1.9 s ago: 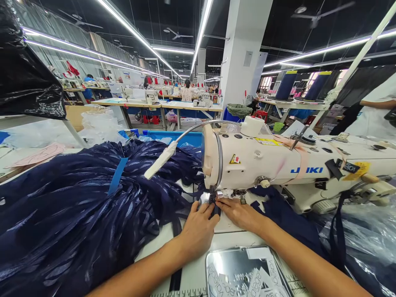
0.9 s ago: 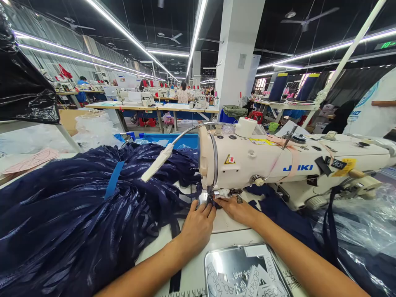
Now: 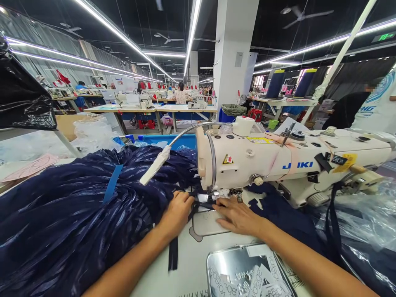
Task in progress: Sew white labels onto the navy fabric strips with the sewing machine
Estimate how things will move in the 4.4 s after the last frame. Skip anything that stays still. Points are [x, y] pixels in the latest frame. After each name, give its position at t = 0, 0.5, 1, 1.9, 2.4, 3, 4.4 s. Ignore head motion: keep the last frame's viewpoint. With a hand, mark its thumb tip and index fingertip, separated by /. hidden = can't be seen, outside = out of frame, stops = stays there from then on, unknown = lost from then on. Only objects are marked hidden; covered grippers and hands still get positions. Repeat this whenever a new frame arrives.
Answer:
navy fabric strip: [203, 205] [210, 203] [210, 203] [209, 201] [210, 202] [206, 195] [199, 188]
left hand: [187, 203]/[196, 204] [207, 207]/[208, 210] [209, 209]/[207, 213] [200, 219]/[212, 211] [195, 212]/[210, 205] [201, 206]/[200, 199] [202, 203]/[204, 199]
right hand: [218, 219]/[213, 207] [220, 210]/[210, 208] [222, 213]/[211, 212] [223, 213]/[214, 209] [219, 214]/[213, 204] [219, 208]/[219, 200] [226, 215]/[222, 217]

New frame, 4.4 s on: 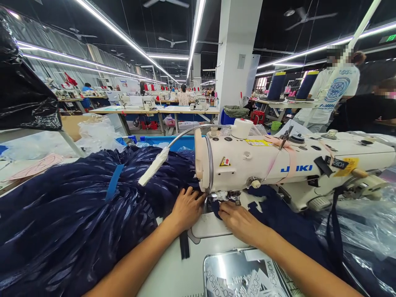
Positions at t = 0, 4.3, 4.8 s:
left hand: [201, 205]/[203, 201] [201, 203]/[203, 197] [180, 222]/[180, 223]

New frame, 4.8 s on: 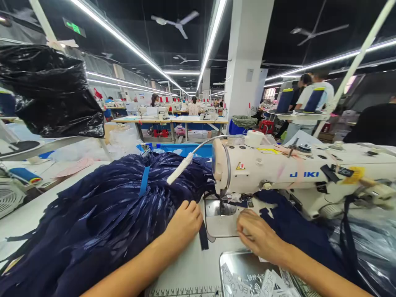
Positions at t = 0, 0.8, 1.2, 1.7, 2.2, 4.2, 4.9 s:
navy fabric strip: [203, 234] [220, 251] [217, 224] [221, 216] [218, 217] [226, 219] [225, 220]
left hand: [198, 218]/[198, 219] [229, 243]/[217, 244] [227, 224]/[225, 231] [230, 218]/[225, 223] [230, 217]/[224, 222] [223, 219]/[221, 226] [221, 222]/[220, 227]
right hand: [241, 230]/[241, 238] [182, 186]/[187, 183] [243, 227]/[239, 229] [277, 292]/[271, 294] [241, 224]/[241, 233] [242, 208]/[243, 210] [246, 229]/[247, 226]

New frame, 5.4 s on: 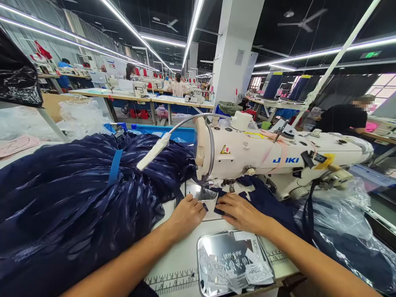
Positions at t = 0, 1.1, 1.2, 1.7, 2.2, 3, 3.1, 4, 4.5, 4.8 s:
small navy fabric piece: [220, 203] [255, 213] [257, 212] [261, 207] hidden hidden hidden hidden hidden hidden
small navy fabric piece: hidden hidden hidden hidden hidden hidden hidden [225, 189] [243, 210] [253, 208]
right hand: [222, 217]/[216, 211] [261, 210]/[263, 222] [263, 212]/[263, 223] [266, 209]/[271, 211] [246, 174]/[239, 172] [242, 182]/[237, 182] [233, 202]/[228, 200] [225, 198]/[216, 199] [242, 205]/[237, 207] [258, 206]/[249, 205]

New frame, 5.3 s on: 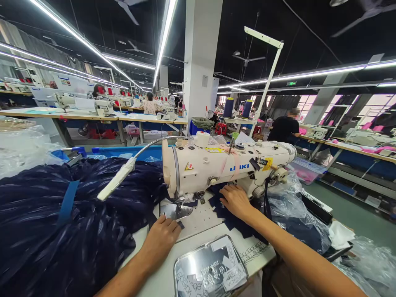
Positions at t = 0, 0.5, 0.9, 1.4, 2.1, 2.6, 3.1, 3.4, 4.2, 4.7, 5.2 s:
navy fabric strip: [181, 224] [181, 226] [181, 226] [181, 227] [179, 228] [181, 227] [182, 227] [181, 226] [183, 220] [184, 219] [184, 214]
small navy fabric piece: hidden hidden [215, 204] [193, 217] [186, 220] [186, 224] [185, 227] [184, 227] hidden hidden hidden
left hand: [172, 226]/[174, 236] [175, 227]/[174, 236] [176, 227]/[175, 237] [175, 231]/[173, 238] [176, 231]/[173, 240] [177, 230]/[176, 237] [177, 231]/[176, 238] [177, 232]/[176, 239] [182, 231]/[184, 232] [182, 229]/[186, 229] [181, 225]/[185, 225]
right hand: [222, 200]/[222, 199] [218, 200]/[212, 201] [217, 206]/[215, 206] [198, 214]/[191, 217] [190, 220]/[188, 224] [187, 220]/[187, 227] [186, 223]/[182, 229] [188, 230]/[181, 235] [193, 218]/[182, 218] [194, 218]/[182, 217] [194, 216]/[183, 214]

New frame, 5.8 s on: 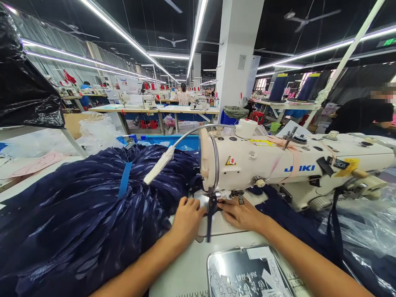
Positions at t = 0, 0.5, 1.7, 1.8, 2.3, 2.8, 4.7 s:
navy fabric strip: [211, 211] [211, 203] [212, 202] [211, 202] [210, 200] [201, 189] hidden
left hand: [198, 213]/[202, 215] [204, 211]/[208, 208] [202, 218]/[212, 212] [202, 216]/[212, 210] [197, 205]/[210, 203] [202, 204]/[205, 199] [198, 218]/[199, 212]
right hand: [224, 213]/[216, 206] [221, 215]/[211, 210] [222, 215]/[213, 210] [221, 215]/[213, 209] [219, 213]/[213, 202] [227, 214]/[224, 209] [235, 208]/[224, 207]

